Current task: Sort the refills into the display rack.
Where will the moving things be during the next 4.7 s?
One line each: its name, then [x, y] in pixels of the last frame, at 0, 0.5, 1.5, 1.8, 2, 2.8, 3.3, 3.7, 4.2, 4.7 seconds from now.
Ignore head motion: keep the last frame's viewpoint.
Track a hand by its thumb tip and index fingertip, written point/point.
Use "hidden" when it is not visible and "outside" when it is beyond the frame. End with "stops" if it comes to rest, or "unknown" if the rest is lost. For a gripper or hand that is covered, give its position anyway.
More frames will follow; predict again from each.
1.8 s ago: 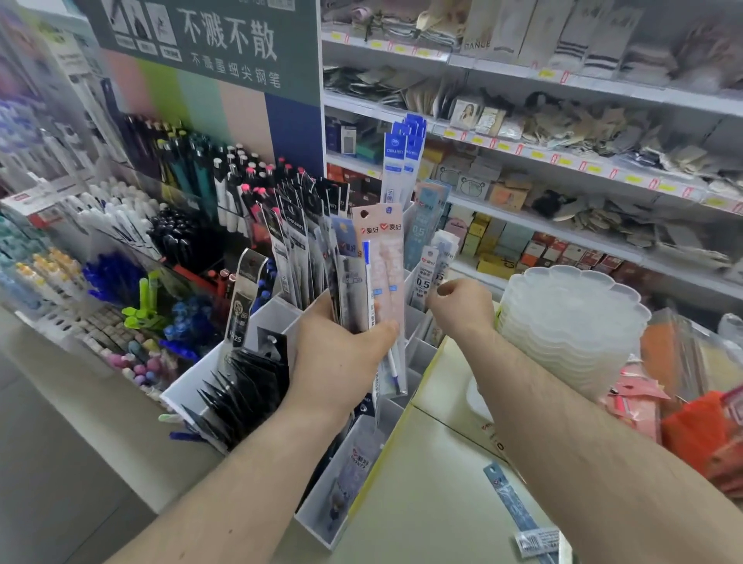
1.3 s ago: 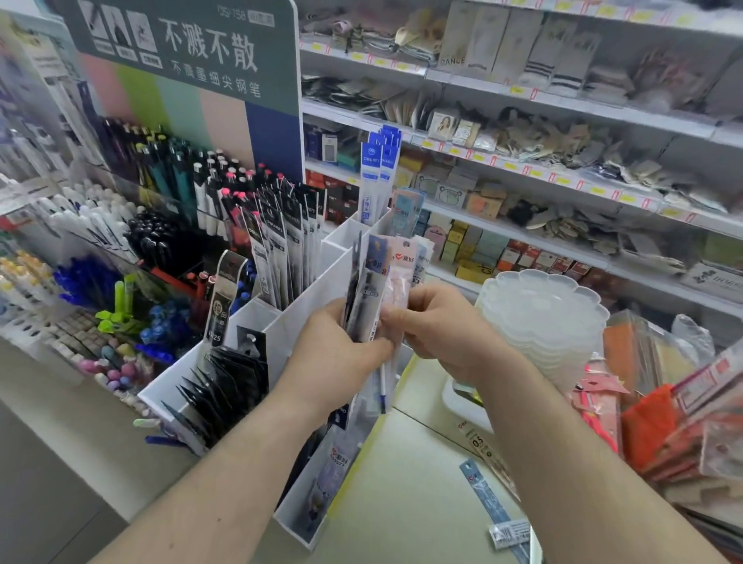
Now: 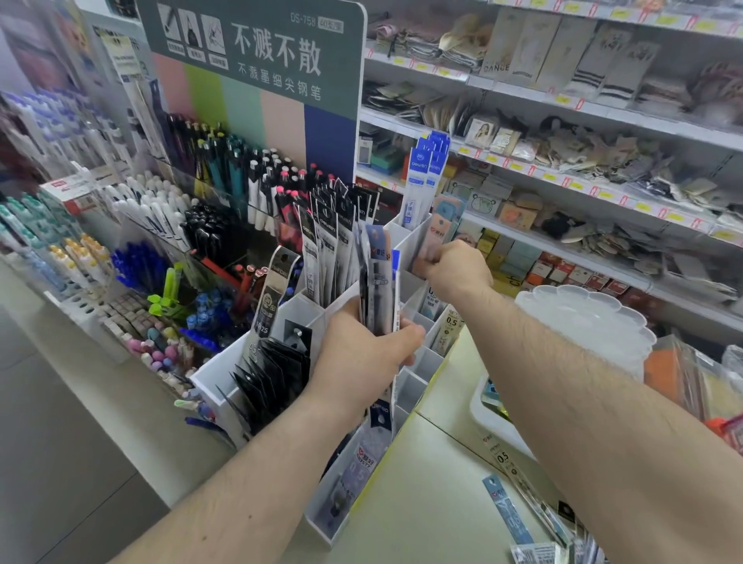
bundle of packaged pen refills: [378, 302] [392, 356] [422, 407] [440, 421] [424, 415] [430, 455] [317, 433] [293, 430] [296, 429] [346, 425]
white refill packet with navy end: hidden [413, 405] [546, 461] [535, 465] [552, 468] [548, 495] [488, 384] [429, 378] [401, 375] [453, 502]
refill packet with bright blue header: hidden [415, 298] [448, 392] [473, 405] [496, 428] [485, 454] [437, 384] [395, 382] hidden hidden
left hand: [413, 331]/[404, 328] [444, 362]/[442, 364] [452, 403]/[466, 398] [467, 422]/[483, 413] [448, 420]/[463, 413] [476, 488]/[453, 479] [348, 458]/[346, 444] [315, 456]/[321, 438] [323, 450]/[328, 433] [394, 433]/[387, 412]
right hand: [413, 260]/[423, 268] [435, 272]/[433, 299] [526, 375]/[488, 376] [483, 390]/[478, 403] [515, 390]/[529, 406] [495, 414]/[507, 451] [449, 373]/[450, 403] [408, 365]/[415, 394] [383, 380]/[393, 400] [394, 469]/[389, 491]

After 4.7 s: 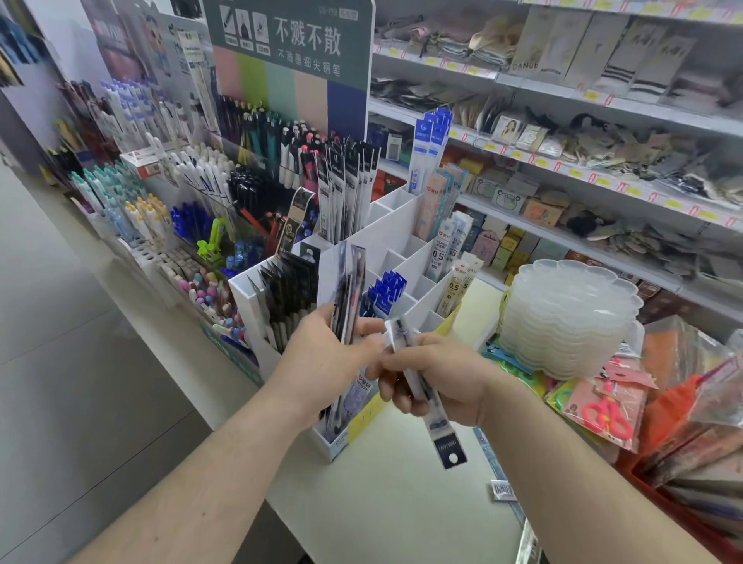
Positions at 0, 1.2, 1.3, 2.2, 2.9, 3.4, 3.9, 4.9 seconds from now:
bundle of packaged pen refills: [344, 326] [287, 322] [289, 321] [304, 317] [305, 314] [308, 316] [314, 318] [397, 368]
white refill packet with navy end: [425, 393] [390, 329] [377, 333] hidden hidden hidden hidden hidden
left hand: [380, 336]/[377, 320] [301, 350]/[313, 327] [301, 352]/[314, 327] [314, 346]/[326, 326] [314, 346]/[327, 326] [315, 347]/[327, 325] [326, 343]/[333, 320] [420, 380]/[440, 370]
right hand: [380, 367]/[374, 380] [401, 324]/[398, 346] [385, 325]/[384, 349] [391, 318]/[395, 318] [374, 324]/[371, 329] [375, 315]/[373, 327] [378, 328]/[371, 330] [426, 331]/[407, 351]

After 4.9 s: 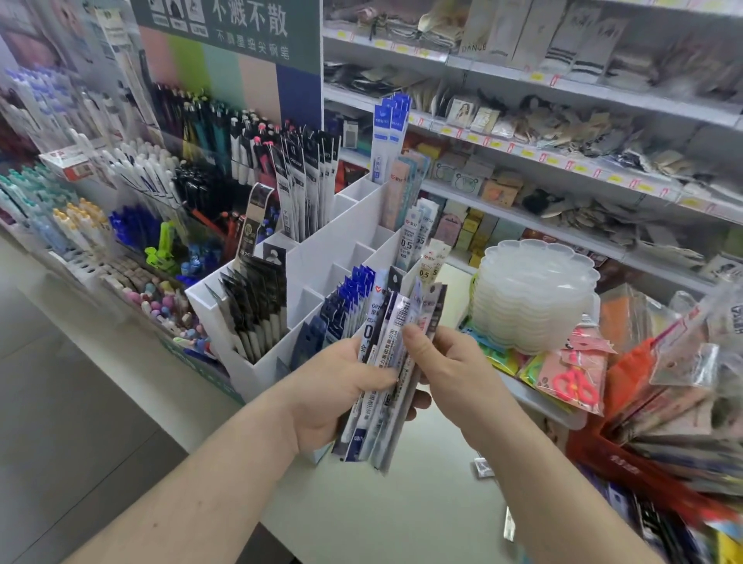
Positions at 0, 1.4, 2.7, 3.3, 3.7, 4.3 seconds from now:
bundle of packaged pen refills: [377, 366] [400, 333] [377, 348] [216, 308] [196, 321] [229, 326]
gray refill packet with black header: [411, 378] [445, 352] [467, 346] [408, 339] [390, 342] [380, 352]
black and white refill packet: hidden hidden [411, 355] [268, 311] [248, 319] [268, 321]
left hand: [402, 375]/[421, 362] [390, 361]/[398, 339] [406, 373]/[400, 365] [279, 338]/[282, 313] [252, 339]/[249, 317] [276, 343]/[269, 336]
right hand: [403, 326]/[386, 347] [416, 312]/[420, 326] [463, 280]/[445, 311] [410, 310]/[402, 323] [399, 321]/[391, 328] [392, 331]/[387, 338]

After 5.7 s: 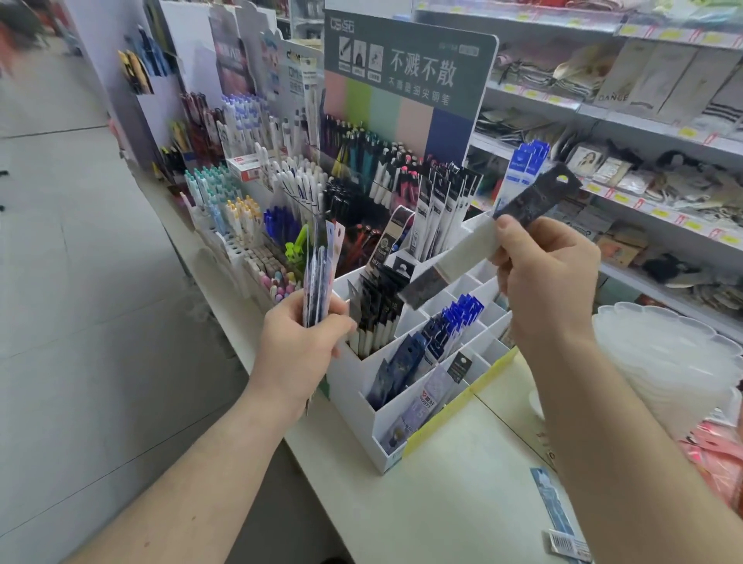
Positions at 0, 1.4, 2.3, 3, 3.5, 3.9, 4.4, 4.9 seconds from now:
bundle of packaged pen refills: [318, 291] [434, 357] [471, 365] [469, 360] [459, 358] [451, 357] [456, 364] [414, 351]
clear refill packet with navy header: hidden hidden [510, 386] [540, 377] [536, 362] [519, 352] [510, 345] [511, 356]
clear refill packet with navy header: hidden hidden [488, 345] [482, 364] [462, 382] [480, 359] [490, 365] [500, 350]
light blue refill packet: hidden hidden [581, 384] [583, 391] [565, 400] [547, 403] [529, 408] [569, 373]
pale pink refill packet: hidden hidden [604, 339] [595, 393] [578, 394] [568, 383] [546, 382] [589, 353]
left hand: [344, 319]/[342, 317] [464, 363]/[488, 363] [506, 369]/[515, 393] [488, 370]/[513, 373] [483, 343]/[499, 357] [504, 359]/[504, 357] [507, 375]/[503, 377] [433, 356]/[455, 361]
right hand: [505, 217]/[500, 248] [443, 328]/[449, 344] [524, 358]/[544, 367] [535, 394]/[540, 412] [522, 372]/[529, 379] [516, 367]/[520, 380] [488, 377]/[499, 389] [529, 337]/[540, 352]

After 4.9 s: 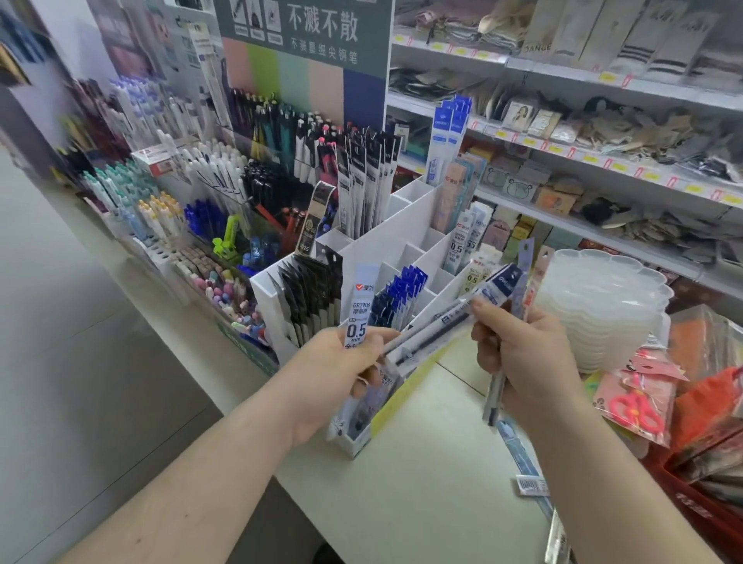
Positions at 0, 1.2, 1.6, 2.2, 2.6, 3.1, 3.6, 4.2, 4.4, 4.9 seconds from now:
bundle of packaged pen refills: [355, 335] [309, 336] [353, 347] [416, 337] [423, 338] [433, 321] [428, 325] [432, 320] [435, 318] [434, 302]
light blue refill packet: [509, 331] [370, 322] [432, 366] [457, 358] [495, 360] [485, 362] [457, 334] [466, 320] [468, 321] [465, 314]
pale pink refill packet: [525, 308] [379, 333] [438, 366] [480, 348] [512, 356] [519, 339] [507, 376] [520, 356] [490, 342] [471, 321]
left hand: [376, 337]/[398, 339] [310, 370]/[344, 361] [359, 367]/[371, 349] [424, 335]/[446, 339] [429, 340]/[443, 348] [428, 319]/[440, 344] [462, 365]/[460, 352] [463, 353]/[466, 351] [461, 342]/[457, 359] [460, 328]/[466, 335]
right hand: [469, 301]/[479, 316] [375, 340]/[385, 365] [406, 355]/[399, 349] [466, 311]/[419, 314] [488, 315]/[455, 332] [502, 307]/[463, 320] [543, 296]/[480, 314] [523, 316]/[483, 295] [478, 324]/[476, 290] [475, 303]/[474, 321]

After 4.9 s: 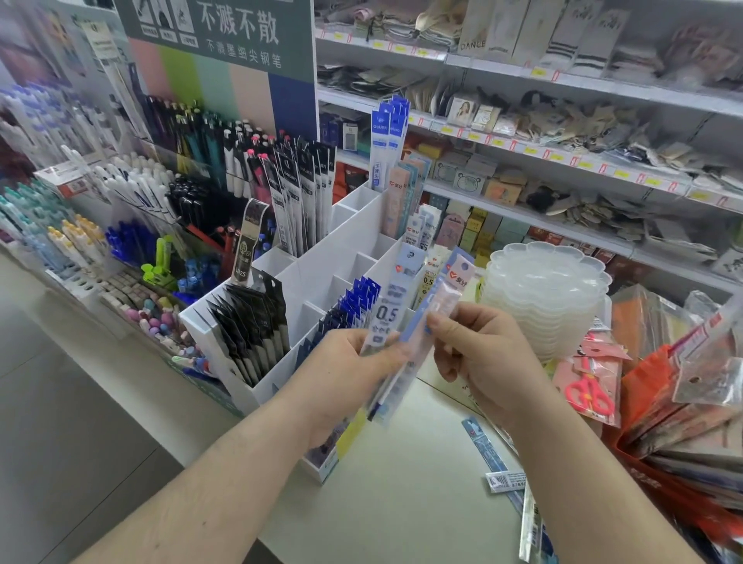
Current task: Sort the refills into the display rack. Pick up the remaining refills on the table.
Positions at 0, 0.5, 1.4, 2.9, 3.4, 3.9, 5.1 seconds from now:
bundle of packaged pen refills: [385, 320] [340, 257] [361, 264] hidden hidden hidden hidden
light blue refill packet: [418, 328] [448, 208] [414, 184] hidden hidden hidden hidden
pale pink refill packet: [425, 335] [455, 210] [400, 206] hidden hidden hidden hidden
loose pile of refill packets: [509, 479] [509, 479] [509, 479] [509, 479] [509, 479] [527, 482] [476, 487]
left hand: [414, 344]/[420, 351] [355, 288]/[385, 275] [374, 305]/[388, 271] [416, 329]/[417, 301] [479, 441]/[491, 421] [567, 500]/[523, 424] [505, 552]/[477, 461]
right hand: [427, 315]/[428, 334] [448, 213]/[442, 225] [400, 214]/[405, 221] [425, 271]/[424, 279] [523, 462]/[514, 464] [580, 556]/[597, 546] [498, 546]/[558, 554]

